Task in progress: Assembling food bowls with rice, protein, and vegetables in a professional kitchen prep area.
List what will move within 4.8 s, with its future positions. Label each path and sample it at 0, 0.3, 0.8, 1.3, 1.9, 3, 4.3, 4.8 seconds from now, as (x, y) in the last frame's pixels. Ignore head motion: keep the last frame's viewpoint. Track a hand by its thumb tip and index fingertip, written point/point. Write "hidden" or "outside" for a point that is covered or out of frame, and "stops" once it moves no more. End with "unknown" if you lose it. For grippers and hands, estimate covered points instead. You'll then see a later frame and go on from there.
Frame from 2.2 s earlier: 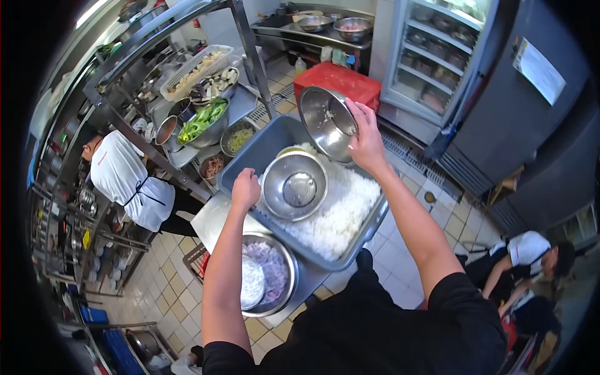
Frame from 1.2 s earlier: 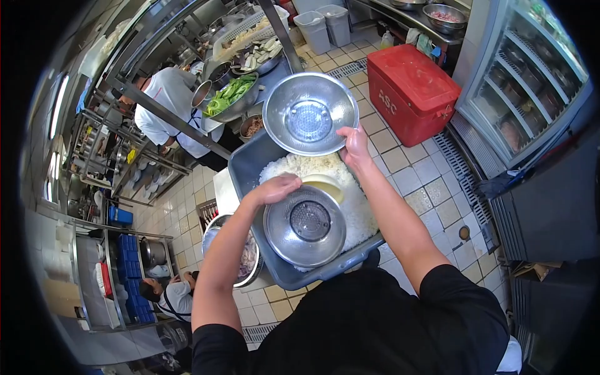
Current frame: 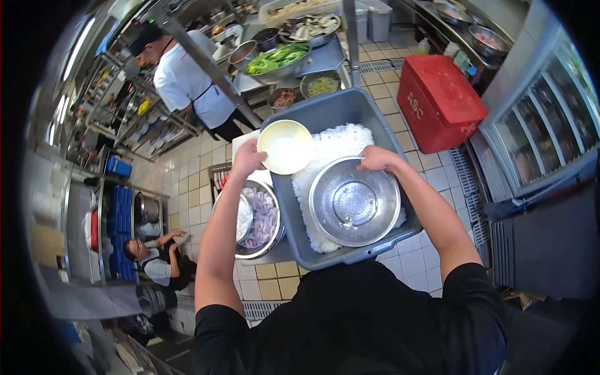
steel mesh strainer bowl: (354, 201) (356, 192) (348, 113) (335, 113) (336, 117) (349, 122) stops
steel colander bowl: hidden hidden (336, 134) (339, 121) stops
pale yellow plastic bowl: (285, 146) (276, 154) (312, 148) (310, 157) (331, 178) (322, 163) (351, 200) (349, 219)
left hand: (266, 154)/(264, 144) (257, 162)/(261, 152) (304, 153)/(304, 141) (300, 151)/(305, 146) (315, 184)/(324, 171) (307, 168)/(313, 158) (342, 191)/(347, 186) (337, 215)/(343, 206)
right hand: (360, 172)/(364, 166) (361, 159)/(362, 155) (370, 120)/(361, 103) (363, 123)/(342, 107) (359, 127)/(338, 111) (372, 125)/(366, 100) (379, 128)/(375, 103) (379, 127)/(376, 102)

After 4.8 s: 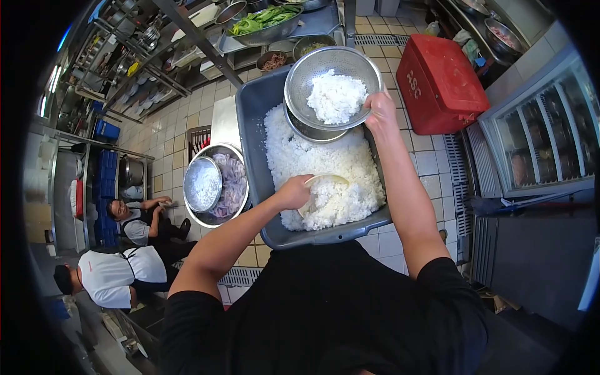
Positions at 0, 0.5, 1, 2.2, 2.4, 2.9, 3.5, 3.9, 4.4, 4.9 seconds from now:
steel mesh strainer bowl: (334, 88) (328, 98) (295, 125) (334, 142) (358, 149) (327, 158) (304, 159) (300, 145) (271, 140) (171, 160)
pale yellow plastic bowl: (324, 195) (286, 154) (254, 84) (301, 110) (250, 101) (275, 213) stops
left hand: (311, 190)/(319, 180) (271, 163)/(275, 157) (241, 105)/(236, 83) (288, 125)/(291, 114) (237, 117)/(233, 101) (290, 179)/(293, 170) (274, 171)/(275, 164) (273, 160)/(275, 149) (245, 160)/(248, 147) (163, 189)/(163, 175)
right hand: (366, 100)/(368, 73) (356, 110)/(357, 82) (329, 129)/(326, 100) (360, 145)/(360, 110) (398, 166)/(395, 126) (368, 183)/(367, 144) (276, 146)/(287, 133) (320, 99)/(340, 108) (359, 160)/(366, 149) (264, 145)/(262, 127)

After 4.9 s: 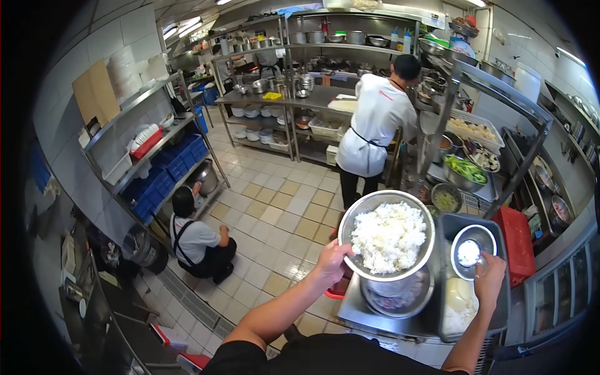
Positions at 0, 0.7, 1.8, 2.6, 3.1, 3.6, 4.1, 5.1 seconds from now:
steel mesh strainer bowl: (387, 235) (274, 203) (307, 94) (367, 74) (379, 72) (381, 73) (385, 74) (399, 91)
left hand: (352, 253)/(357, 240) (256, 219)/(261, 213) (295, 103)/(300, 102) (358, 79)/(360, 80) (372, 77)/(374, 78) (373, 76)/(376, 78) (376, 76)/(380, 79) (392, 92)/(397, 94)
right hand: (480, 267)/(485, 255) (326, 223)/(325, 221) (317, 250)/(316, 252) (317, 190)/(319, 190) (306, 185)/(311, 184) (310, 179)/(313, 184) (306, 183)/(307, 186) (282, 183)/(282, 185)

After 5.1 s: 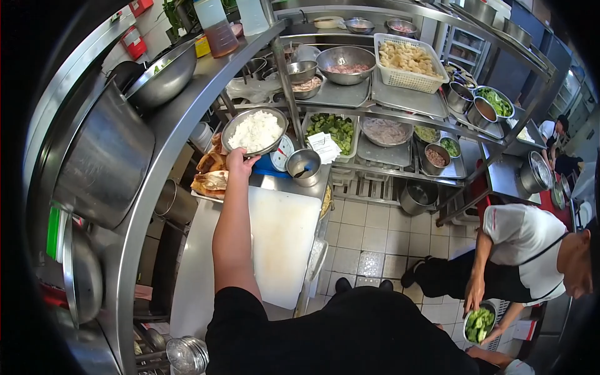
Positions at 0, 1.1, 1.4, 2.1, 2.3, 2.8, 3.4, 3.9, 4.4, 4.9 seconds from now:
pale yellow plastic bowl: hidden hidden hidden (531, 133) (528, 135) (520, 141) (524, 139) (518, 142) (512, 131) (520, 119)
left hand: (245, 151)/(243, 144) (268, 185)/(269, 183) (361, 215)/(365, 217) (528, 150)/(525, 150) (527, 136)/(526, 136) (515, 144)/(520, 136) (520, 136)/(519, 135) (514, 137)/(512, 137) (505, 127)/(507, 128) (514, 124)/(513, 120)
right hand: (420, 333)/(421, 332) (433, 306)/(434, 302) (436, 291)/(437, 291) (494, 254)/(491, 252) (483, 280)/(480, 283) (480, 321)/(480, 321) (493, 310)/(491, 310) (496, 309)/(494, 309) (503, 307)/(501, 305) (504, 298)/(502, 296)

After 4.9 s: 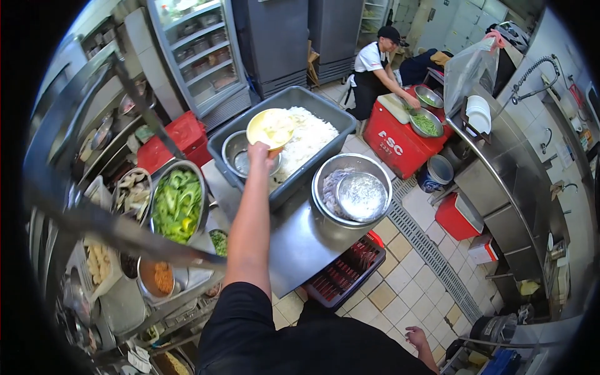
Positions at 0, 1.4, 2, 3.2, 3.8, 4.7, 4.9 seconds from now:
pale yellow plastic bowl: (271, 129) hidden hidden outside outside outside outside
right hand: (407, 335)/(405, 329) (280, 332)/(278, 329) (285, 342)/(284, 343) outside outside outside outside

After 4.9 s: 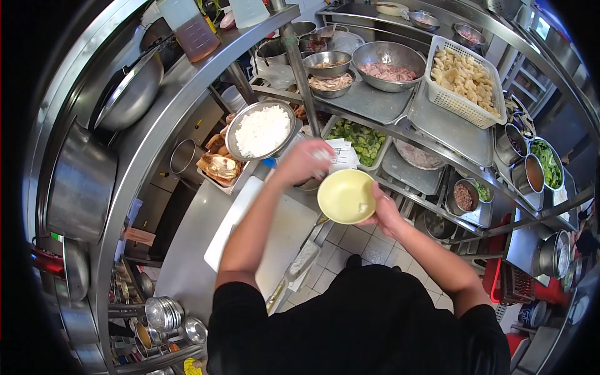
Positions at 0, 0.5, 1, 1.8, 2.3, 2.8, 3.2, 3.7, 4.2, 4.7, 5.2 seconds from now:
steel mesh strainer bowl: (262, 130) (260, 129) (252, 130) (344, 207) (373, 267) (339, 301) (405, 253) (494, 227) (498, 229) (502, 223) (503, 220)
pale yellow plastic bowl: (348, 196) (404, 213) (515, 245) (562, 196) stops
left hand: (328, 168)/(330, 159) (244, 140)/(236, 145) (239, 157)/(241, 152) (342, 251)/(340, 243) (373, 302)/(360, 291) (337, 329)/(331, 320) (380, 287)/(380, 274) (520, 165)/(518, 163) (528, 166)/(527, 165) (520, 163)/(519, 162) (520, 167)/(520, 169)
right hand: (376, 183)/(360, 189) (430, 208)/(416, 211) (524, 261)/(515, 251) (589, 221)/(587, 219) (524, 214)/(524, 210) (386, 285)/(378, 281) (439, 272)/(423, 261) (509, 251)/(501, 236) (512, 253)/(505, 238) (514, 247)/(509, 233) (514, 245)/(509, 233)

